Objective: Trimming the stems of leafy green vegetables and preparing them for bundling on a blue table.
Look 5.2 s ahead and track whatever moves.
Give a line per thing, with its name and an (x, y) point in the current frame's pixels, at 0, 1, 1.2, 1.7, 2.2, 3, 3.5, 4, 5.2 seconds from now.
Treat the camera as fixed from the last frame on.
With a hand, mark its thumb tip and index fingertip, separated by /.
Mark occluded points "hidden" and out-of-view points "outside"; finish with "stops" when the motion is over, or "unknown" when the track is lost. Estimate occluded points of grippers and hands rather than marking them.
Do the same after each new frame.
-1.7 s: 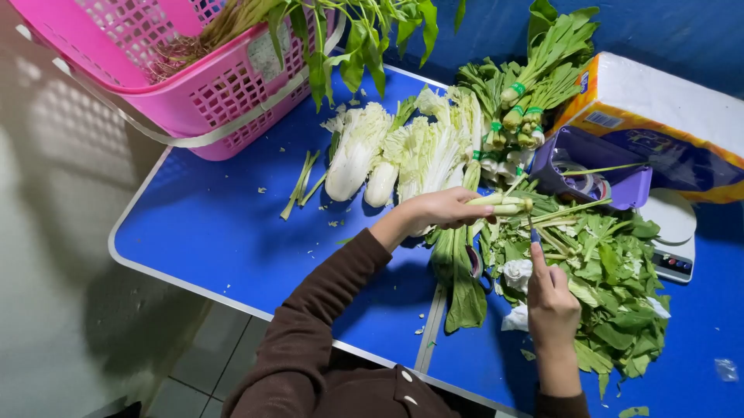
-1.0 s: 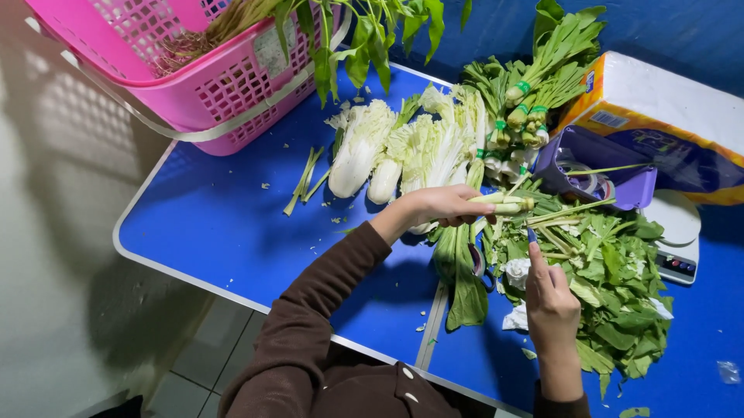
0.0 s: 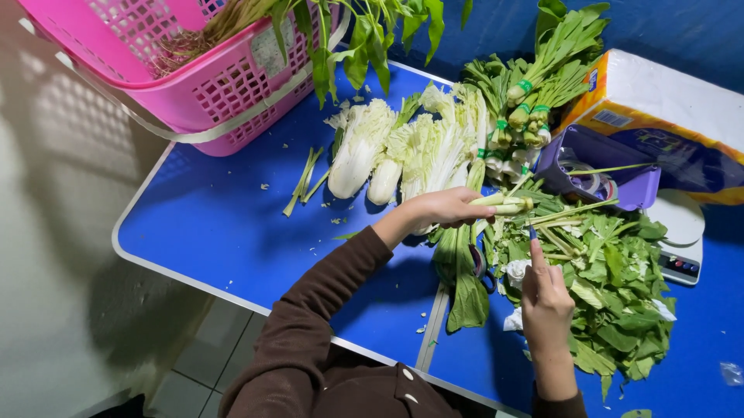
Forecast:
blue utility knife: (532, 235) (551, 260) (539, 258) (541, 260) (545, 280) (519, 275) (501, 266) (493, 258) (580, 290)
leafy green mustard plant: (465, 210) (434, 197) (431, 197) (430, 203) (427, 209) (416, 220) (419, 218) (421, 219) (434, 218)
long pale green stem piece: hidden hidden hidden hidden hidden (473, 255) (465, 239) (467, 233) (531, 243)
left hand: (496, 212)/(489, 227) (483, 202)/(500, 199) (479, 204)/(497, 198) (492, 219)/(493, 199) (488, 216)/(489, 206) (429, 173)/(426, 153) (464, 256)/(453, 248) (460, 237)/(453, 232) (514, 241)/(508, 236)
right hand: (529, 273)/(537, 245) (536, 291)/(560, 263) (528, 290)/(544, 265) (527, 293)/(546, 268) (528, 307)/(552, 279) (509, 301)/(527, 272) (495, 291)/(508, 261) (489, 279)/(501, 250) (566, 308)/(600, 284)

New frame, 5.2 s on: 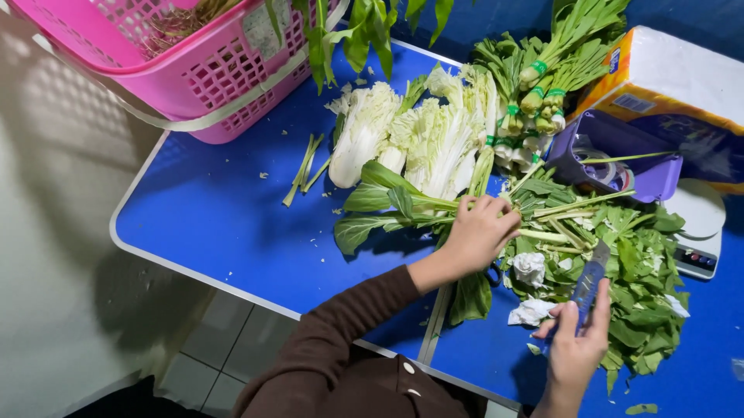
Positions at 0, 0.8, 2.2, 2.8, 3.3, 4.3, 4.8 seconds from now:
blue utility knife: (587, 286) (499, 260) (499, 258) (489, 258) (484, 258) (483, 260) (494, 258)
leafy green mustard plant: (436, 209) (421, 211) (414, 211) stops
long pale green stem piece: (537, 235) (615, 230) stops
left hand: (519, 233)/(513, 227) (470, 233)/(474, 209) (458, 218)/(459, 216) (463, 221)/(476, 216) (460, 220)/(475, 214) stops
right hand: (572, 303)/(608, 280) (494, 290)/(505, 259) (501, 274)/(506, 252) (484, 280)/(492, 255) (479, 280)/(488, 255) (477, 279)/(487, 256) (487, 277)/(498, 256)

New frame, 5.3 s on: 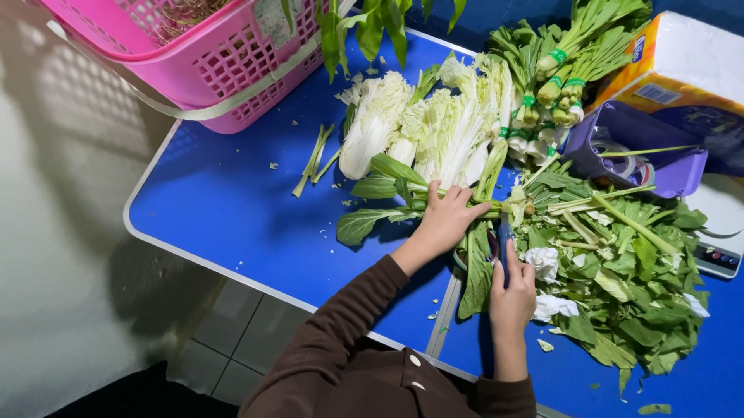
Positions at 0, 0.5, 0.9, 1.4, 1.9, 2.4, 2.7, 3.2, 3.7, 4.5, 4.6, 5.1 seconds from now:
blue utility knife: (505, 246) (515, 240) (534, 240) (549, 236) (510, 238) (507, 244) (522, 238) (512, 238) (510, 233) (559, 250) (565, 250) (535, 256)
left hand: (471, 211)/(485, 209) (470, 210)/(484, 206) (473, 209)/(486, 208) (457, 213)/(488, 205) (459, 213)/(487, 204) (455, 212)/(487, 204) (468, 209)/(485, 206) (466, 208)/(486, 206) (469, 212)/(486, 208) (471, 211)/(484, 208) (455, 215)/(488, 207) (483, 214)/(500, 207)
right hand: (496, 263)/(509, 242) (512, 268)/(513, 243) (544, 262)/(531, 242) (559, 273)/(557, 244) (511, 266)/(516, 239) (510, 270)/(516, 245) (518, 263)/(527, 240) (511, 265)/(519, 242) (508, 259)/(515, 235) (550, 264)/(569, 242) (559, 270)/(580, 251) (531, 282)/(545, 259)

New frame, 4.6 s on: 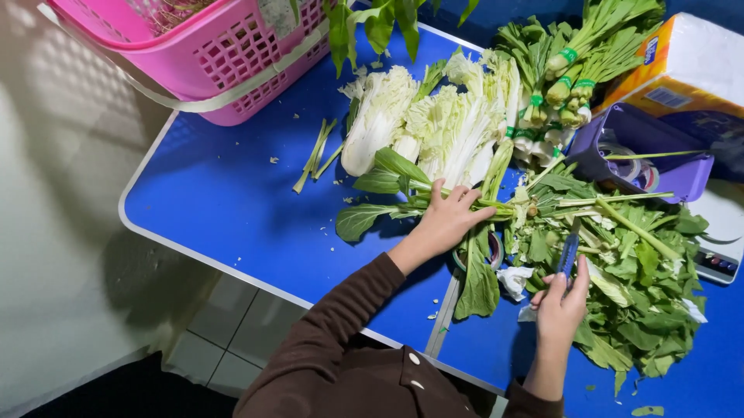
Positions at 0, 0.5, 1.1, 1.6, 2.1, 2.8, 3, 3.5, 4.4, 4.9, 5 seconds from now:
blue utility knife: (568, 254) (539, 261) (513, 291) (497, 276) (525, 270) (540, 258) (533, 243) (553, 241) (530, 236) stops
leafy green mustard plant: (423, 199) (429, 201) (439, 188) (399, 175) (449, 174) (422, 215) (420, 214) (432, 219) (413, 195) stops
left hand: (459, 216)/(492, 209) (487, 215)/(505, 209) (487, 193)/(505, 163) (396, 190)/(409, 162) (439, 184)/(465, 159) (507, 200)/(514, 189) (506, 199)/(511, 183) (516, 209)/(527, 198) (515, 194)/(513, 176) (515, 201)/(514, 181) (516, 200)/(515, 182)
right hand: (562, 275)/(583, 255) (534, 286)/(549, 263) (507, 312)/(519, 290) (493, 304)/(509, 277) (513, 294)/(538, 274) (523, 283)/(552, 262) (517, 282)/(539, 254) (539, 269)/(565, 236) (523, 269)/(534, 251) stops

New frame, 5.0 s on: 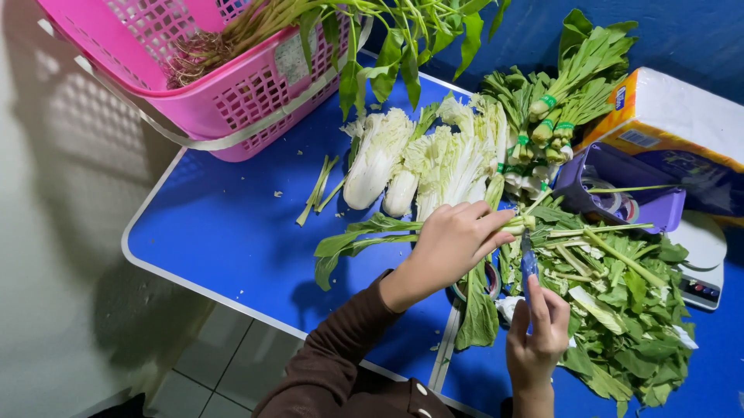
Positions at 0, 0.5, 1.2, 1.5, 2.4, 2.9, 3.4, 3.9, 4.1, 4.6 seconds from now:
blue utility knife: (528, 266) (528, 266) (527, 266) (530, 266) (573, 278) (550, 335) (529, 333) (519, 329) (520, 336) (534, 330)
leafy green mustard plant: (416, 231) (415, 231) (413, 231) (413, 232) (412, 230) (430, 248) (431, 268) stops
left hand: (512, 234)/(510, 217) (512, 233)/(506, 217) (508, 233)/(505, 215) (510, 236)/(505, 222) (508, 237)/(504, 222) (514, 276)/(518, 237) (478, 322)/(506, 311) (495, 333)/(493, 332) (493, 332)/(493, 329) (496, 335)/(495, 319)
right hand: (524, 298)/(536, 279) (522, 296)/(528, 279) (520, 296)/(529, 280) (522, 296)/(531, 279) (575, 306)/(584, 281) (560, 350)/(555, 345) (538, 347)/(529, 358) (525, 340)/(524, 355) (527, 351)/(526, 364) (534, 353)/(542, 332)

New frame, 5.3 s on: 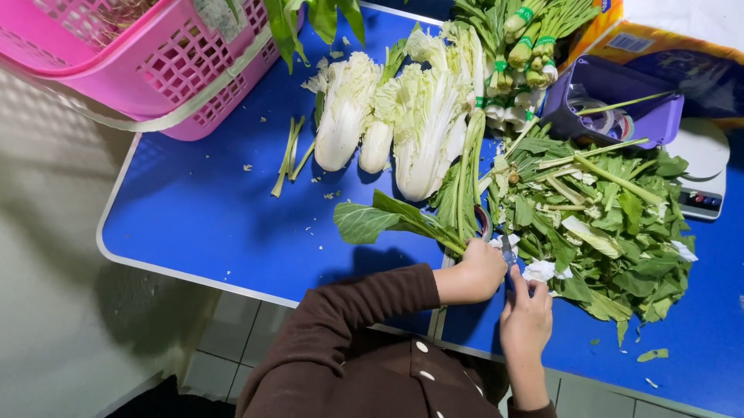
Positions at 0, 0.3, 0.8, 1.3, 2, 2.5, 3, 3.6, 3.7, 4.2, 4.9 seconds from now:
blue utility knife: (509, 260) (514, 270) (547, 282) (511, 285) (512, 265) (514, 269) (515, 279) (530, 305) (545, 303) (520, 298) (499, 269)
leafy green mustard plant: (425, 223) (425, 225) (428, 225) (429, 231) (422, 234) (430, 240) (426, 236) (425, 235) (422, 238) (383, 250) (381, 243)
left hand: (491, 280)/(491, 263) (490, 279)/(491, 263) (490, 280)/(493, 265) (491, 279)/(496, 264) (486, 277)/(489, 277) (494, 284)/(501, 269) (492, 282)/(497, 268) (495, 283)/(499, 265) (483, 276)/(504, 249) (459, 253)/(441, 240) (463, 241)/(437, 227)
right hand: (513, 295)/(514, 269) (517, 308)/(516, 277) (554, 307)/(563, 277) (521, 301)/(517, 273) (518, 290)/(516, 273) (511, 293)/(517, 275) (513, 305)/(518, 286) (536, 326)/(537, 309) (547, 324)/(552, 305) (534, 310)/(514, 303) (486, 289)/(507, 255)

